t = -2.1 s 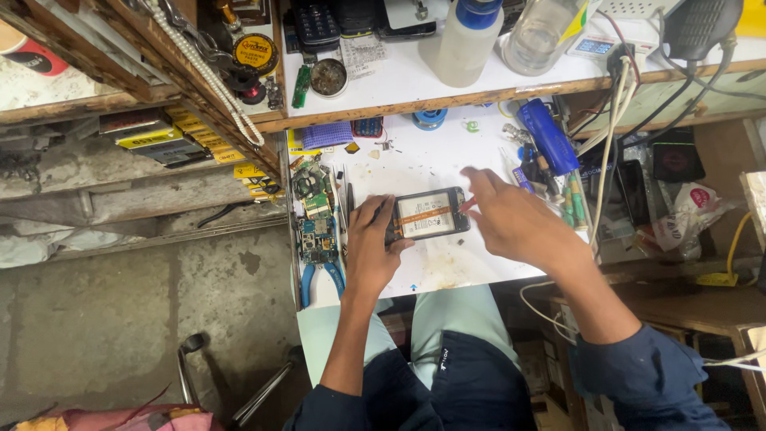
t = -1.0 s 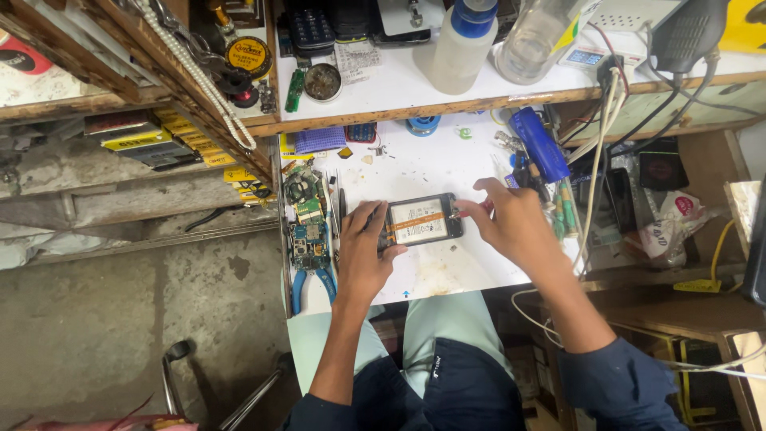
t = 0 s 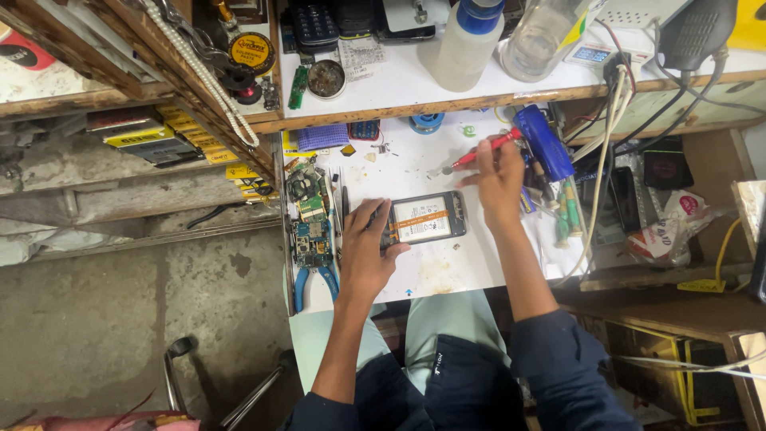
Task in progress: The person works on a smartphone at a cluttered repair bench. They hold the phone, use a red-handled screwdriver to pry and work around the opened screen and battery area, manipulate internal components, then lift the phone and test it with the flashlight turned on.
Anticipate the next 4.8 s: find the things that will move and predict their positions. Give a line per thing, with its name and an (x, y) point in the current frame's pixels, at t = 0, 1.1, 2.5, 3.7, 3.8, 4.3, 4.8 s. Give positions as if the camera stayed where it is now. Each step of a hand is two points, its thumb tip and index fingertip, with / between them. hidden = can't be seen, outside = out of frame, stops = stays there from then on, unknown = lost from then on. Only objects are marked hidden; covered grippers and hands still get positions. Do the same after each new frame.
red-handled screwdriver: (481, 151) (490, 172) (482, 225) (476, 228) (477, 231) (486, 226) (491, 221)
right hand: (484, 143)/(480, 149) (487, 165)/(505, 153) (473, 226)/(490, 216) (477, 232)/(477, 206) (471, 240)/(477, 209) (482, 226)/(489, 203) (480, 222)/(491, 193)

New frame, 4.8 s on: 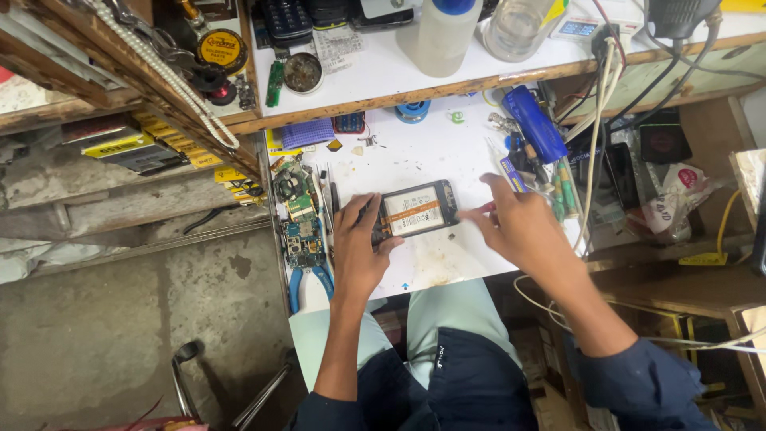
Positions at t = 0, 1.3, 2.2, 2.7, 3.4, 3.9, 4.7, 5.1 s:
red-handled screwdriver: (482, 210) (457, 134) (479, 174) (486, 194) (471, 207) (458, 218) stops
right hand: (471, 212)/(480, 181) (466, 122)/(466, 117) (476, 170)/(506, 150) (476, 194)/(507, 169) (452, 216)/(459, 202) (452, 227)/(453, 187) (472, 218)/(462, 191) (465, 221)/(457, 192)

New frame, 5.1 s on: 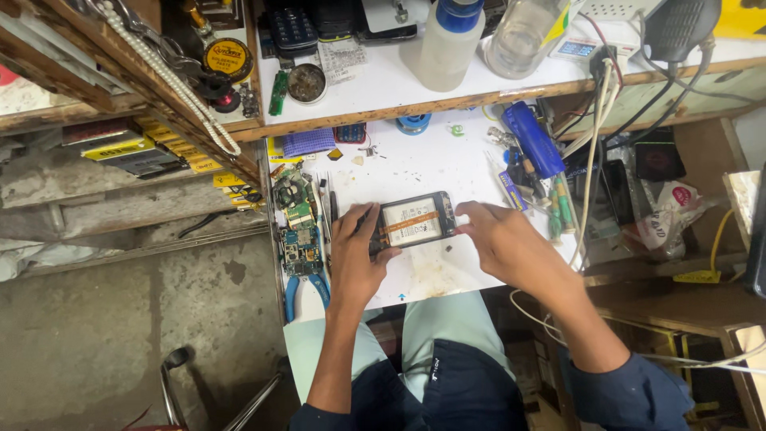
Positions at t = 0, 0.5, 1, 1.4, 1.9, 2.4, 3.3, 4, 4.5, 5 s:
red-handled screwdriver: (462, 229) (476, 216) (492, 187) (486, 195) (482, 198) (482, 198) (483, 197) (488, 194) (465, 207) (460, 207)
right hand: (464, 234)/(457, 205) (455, 219)/(465, 198) (489, 187)/(511, 158) (483, 193)/(507, 157) (474, 199)/(494, 165) (476, 197)/(496, 164) (476, 199)/(497, 164) (485, 190)/(509, 155) (450, 238)/(447, 185) (444, 242)/(441, 186)

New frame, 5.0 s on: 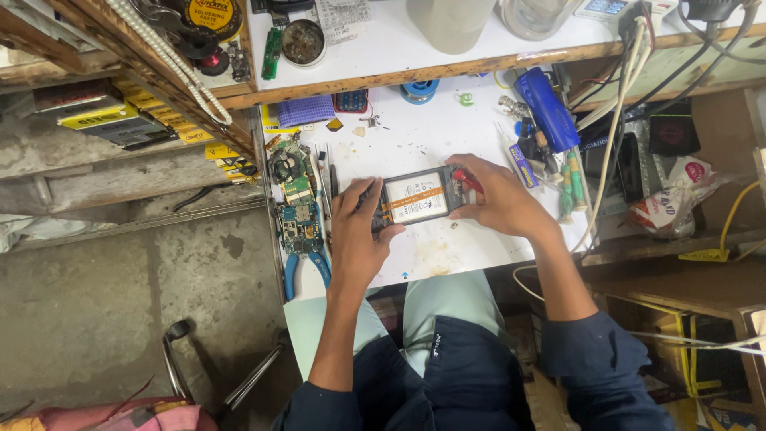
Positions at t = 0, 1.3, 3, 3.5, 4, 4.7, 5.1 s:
red-handled screwdriver: (469, 183) (443, 163) (424, 176) (426, 167) (429, 169) (472, 155) (437, 148)
black plastic speaker cover: (457, 187) (443, 144) (441, 149) (442, 145) (442, 145) (463, 140) (437, 127)
right hand: (451, 219)/(449, 160) (458, 158)/(448, 146) (452, 168)/(432, 135) (465, 165)/(431, 126) (465, 168)/(431, 129) (474, 149)/(481, 139) (454, 143)/(446, 129)

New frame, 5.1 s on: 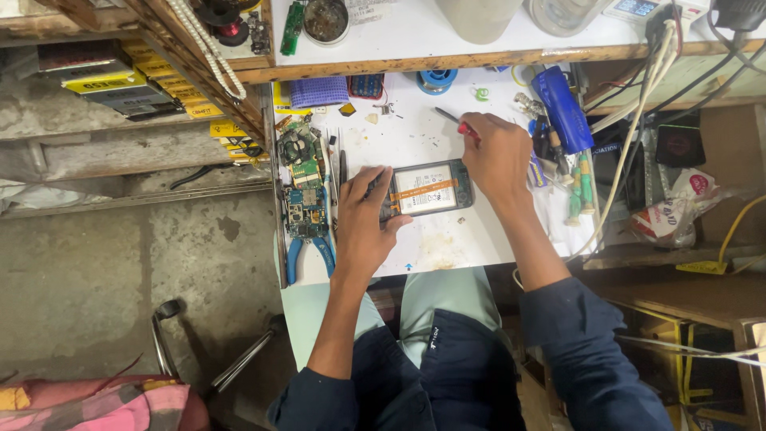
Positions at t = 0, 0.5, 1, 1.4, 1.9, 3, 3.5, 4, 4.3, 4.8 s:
red-handled screwdriver: (470, 133) (473, 122) (519, 160) (515, 169) (538, 155) stops
orange flex ribbon cable: (424, 189) (424, 189) (424, 189) (424, 189) (424, 189) (424, 189) (424, 189) (449, 194) stops
left hand: (408, 221)/(388, 171) (408, 220)/(387, 170) (409, 220)/(391, 171) (409, 223)/(393, 171) (411, 224)/(394, 172) (458, 228)/(450, 178) (457, 228)/(455, 181) (458, 229)/(453, 183) (458, 229)/(452, 183) (458, 230)/(454, 189)
right hand: (470, 136)/(462, 121) (473, 134)/(467, 108) (523, 155)/(534, 133) (506, 156)/(517, 142) (495, 172)/(517, 149) (467, 215)/(465, 187) (467, 206)/(462, 188) (464, 200)/(465, 191) (466, 199)/(467, 191) (465, 201)/(465, 183)

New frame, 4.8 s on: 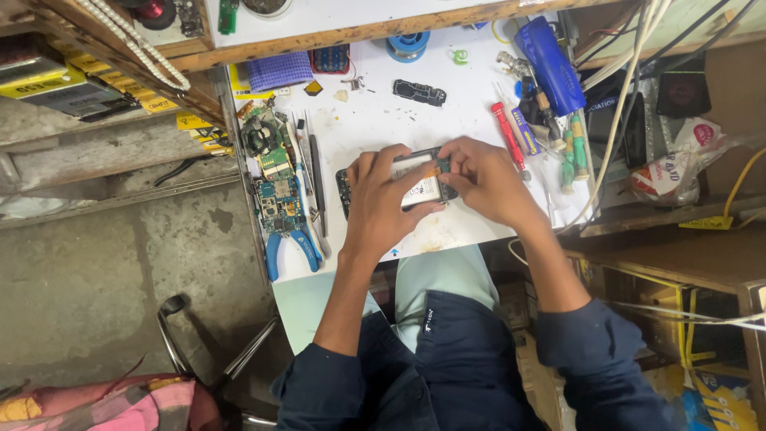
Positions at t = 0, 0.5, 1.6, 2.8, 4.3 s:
orange flex ribbon cable: (429, 172) (408, 178) (399, 125) (397, 96) (397, 96)
left hand: (440, 212)/(432, 169) (405, 219)/(366, 140) (381, 224)/(360, 171) (382, 223)/(364, 166) (424, 215)/(413, 173)
right hand: (446, 180)/(444, 160) (437, 180)/(436, 162) (434, 148)/(444, 142) (457, 195)/(443, 146) (444, 182)/(442, 148)

